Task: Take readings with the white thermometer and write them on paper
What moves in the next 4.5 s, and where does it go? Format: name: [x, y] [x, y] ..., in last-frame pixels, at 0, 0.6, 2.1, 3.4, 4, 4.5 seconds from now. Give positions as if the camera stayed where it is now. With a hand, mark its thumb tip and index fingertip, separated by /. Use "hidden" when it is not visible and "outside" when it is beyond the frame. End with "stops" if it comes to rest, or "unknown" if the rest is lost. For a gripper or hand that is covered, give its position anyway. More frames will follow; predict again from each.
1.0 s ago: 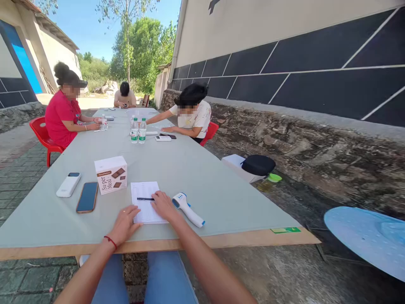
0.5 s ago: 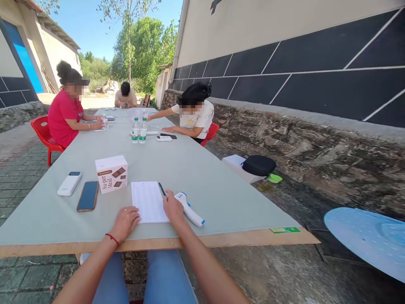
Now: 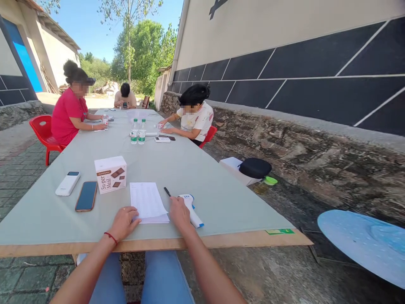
white paper notepad: [148, 203] [148, 203] [148, 207] [151, 216] [149, 224] [149, 229]
left hand: [139, 219]/[140, 217] [136, 217]/[140, 221] [130, 196]/[128, 198] [140, 198]/[140, 198] [136, 194]/[126, 186] [141, 204]/[132, 188]
right hand: [175, 204]/[169, 198] [169, 212]/[165, 204] [151, 195]/[151, 185] [162, 188]/[165, 181] [159, 193]/[156, 190] [161, 203]/[159, 195]

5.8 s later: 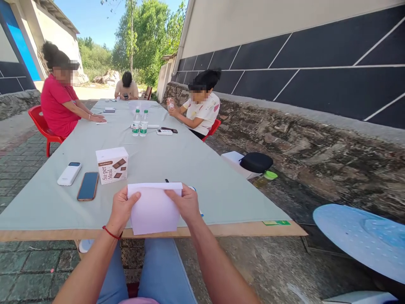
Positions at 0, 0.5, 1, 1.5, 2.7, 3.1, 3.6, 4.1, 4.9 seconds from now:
white paper notepad: [155, 209] [148, 217] [147, 220] [146, 228] [149, 210] [151, 211] [148, 211] [147, 212] [147, 209]
left hand: [142, 193]/[141, 190] [145, 197]/[144, 204] [142, 196]/[143, 205] [140, 196]/[137, 205] [135, 193]/[136, 202] [142, 206]/[141, 206] [135, 204]/[131, 190] [141, 202]/[139, 190] [150, 243]/[145, 214]
right hand: [165, 189]/[166, 189] [171, 189]/[165, 178] [147, 197]/[150, 201] [150, 196]/[154, 202] [162, 191]/[157, 194] [158, 189]/[157, 190] [153, 192]/[153, 184] [142, 202]/[144, 191] [149, 235]/[149, 210]

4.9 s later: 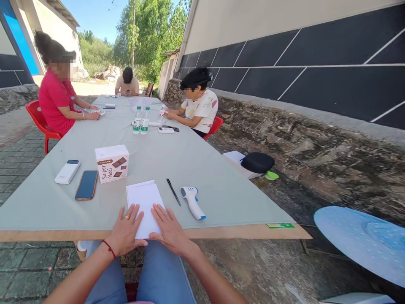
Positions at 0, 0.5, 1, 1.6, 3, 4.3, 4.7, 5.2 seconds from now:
white and blue infrared thermometer: [193, 203] [191, 202] [190, 178] [145, 197] [152, 202] [185, 197] [190, 193] [194, 201]
black pen: [173, 192] [173, 192] [173, 192] [173, 192] [173, 192] [173, 192] [173, 192] [161, 177]
white and brown Super Meal box: [112, 164] [112, 164] [121, 174] [133, 189] [133, 190] [123, 159] stops
left hand: [149, 245]/[144, 214] [115, 187]/[104, 177] unknown
right hand: [148, 236]/[148, 211] [187, 197]/[198, 201] [184, 184]/[180, 178] [138, 195]/[140, 200] [137, 201]/[137, 206] [183, 204]/[189, 195] [186, 197]/[190, 192] [167, 187]/[167, 191]

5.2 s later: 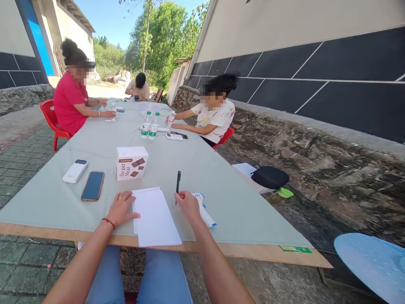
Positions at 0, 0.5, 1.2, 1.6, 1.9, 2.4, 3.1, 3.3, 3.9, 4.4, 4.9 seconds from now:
black pen: [178, 186] [148, 188] [140, 189] [140, 188] [140, 188] [141, 189] [141, 188] [142, 189] [142, 189] [142, 188] [149, 192]
right hand: [175, 195]/[175, 198] [144, 192]/[143, 193] [141, 194]/[141, 196] [141, 194]/[141, 196] [141, 195]/[141, 197] [141, 194]/[141, 196] [142, 194]/[141, 197] [142, 194]/[141, 196] [142, 195]/[142, 197] [143, 194]/[142, 196] [155, 190]/[152, 187]

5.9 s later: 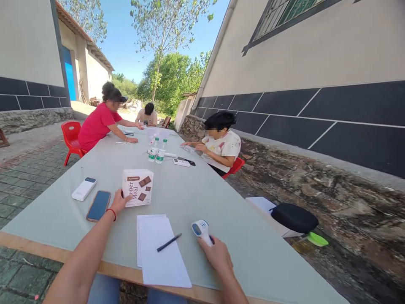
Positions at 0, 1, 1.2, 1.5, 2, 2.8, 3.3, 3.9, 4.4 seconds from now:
white and blue infrared thermometer: [204, 234] [153, 215] [154, 215] [154, 216] [171, 222] [211, 240] [219, 253] stops
black pen: [169, 242] [169, 242] [169, 242] [169, 242] [169, 242] [169, 242] [179, 249] [160, 218] [141, 209]
white and brown Super Meal box: [138, 187] [142, 205] [142, 205] [142, 205] [142, 204] [137, 185] [140, 188] [143, 192] [143, 192]
left hand: [132, 192]/[127, 189] [130, 208]/[130, 203] [131, 208]/[130, 202] [130, 208]/[130, 203] [130, 207]/[128, 201] [128, 189]/[123, 186] unknown
right hand: [199, 234]/[204, 235] [144, 212]/[144, 220] [145, 213]/[145, 221] [144, 213]/[145, 221] [152, 224]/[150, 226] [210, 245]/[212, 240] [186, 243]/[181, 244] [151, 219]/[151, 218] [147, 221]/[146, 222]

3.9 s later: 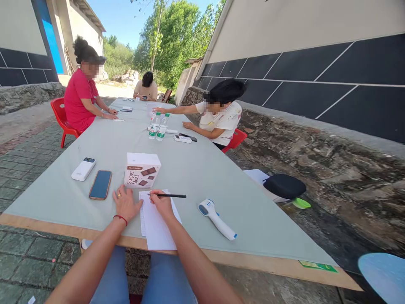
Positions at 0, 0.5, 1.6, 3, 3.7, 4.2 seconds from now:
black pen: [168, 195] [144, 186] [138, 183] [140, 184] [143, 184] hidden

